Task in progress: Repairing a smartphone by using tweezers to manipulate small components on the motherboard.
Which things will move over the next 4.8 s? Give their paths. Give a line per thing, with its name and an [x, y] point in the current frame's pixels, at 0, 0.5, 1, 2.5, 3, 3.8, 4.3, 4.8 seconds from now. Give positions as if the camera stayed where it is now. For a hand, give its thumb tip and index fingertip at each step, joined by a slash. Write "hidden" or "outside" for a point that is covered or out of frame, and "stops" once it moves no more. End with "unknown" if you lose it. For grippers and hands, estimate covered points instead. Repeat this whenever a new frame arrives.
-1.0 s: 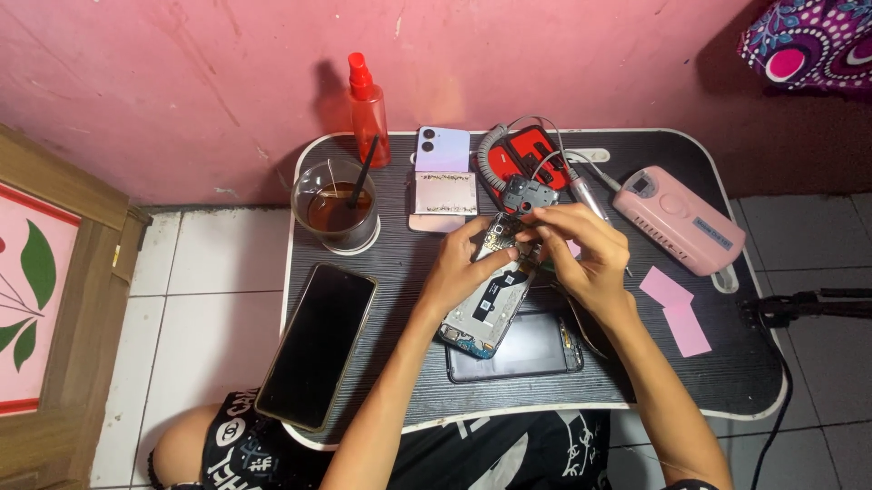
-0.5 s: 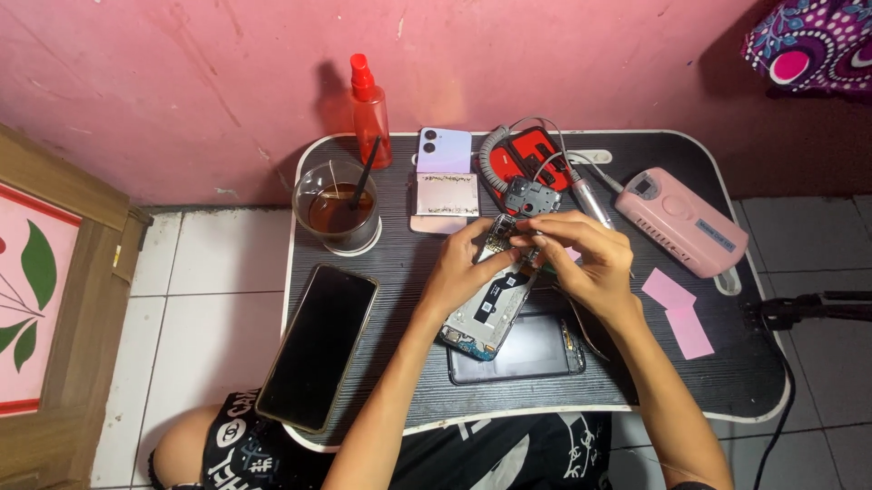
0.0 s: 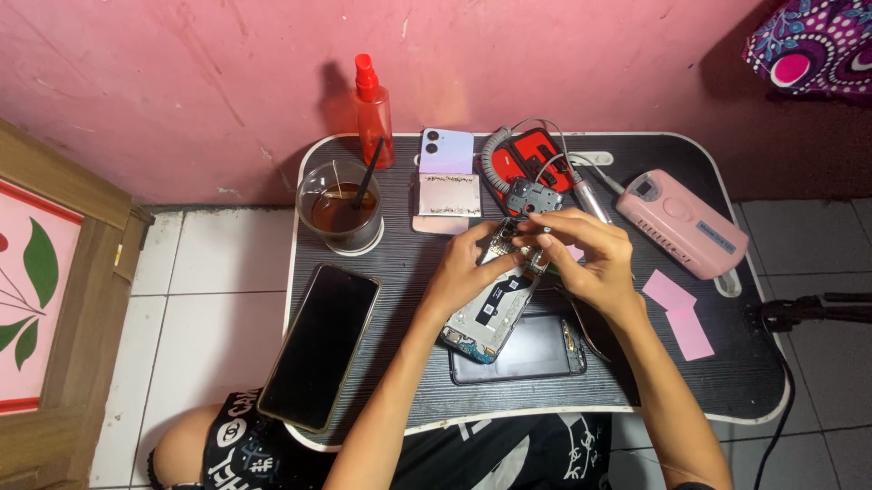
thin dark tweezers: [530, 229] [603, 214] [589, 352] [548, 364] [627, 269] [557, 202] [553, 207] [545, 213]
left hand: [530, 257]/[520, 232] [520, 257]/[502, 225] [518, 257]/[502, 221] [520, 260]/[504, 220] [519, 267]/[516, 239] [523, 262]/[519, 236] [520, 262]/[515, 235] [525, 261]/[516, 228]
right hand: [537, 231]/[530, 218] [621, 208]/[641, 213] [595, 356]/[594, 342] [546, 368]/[547, 358] [641, 262]/[619, 265] [547, 192]/[535, 196] [543, 199]/[532, 201] [537, 210]/[535, 212]

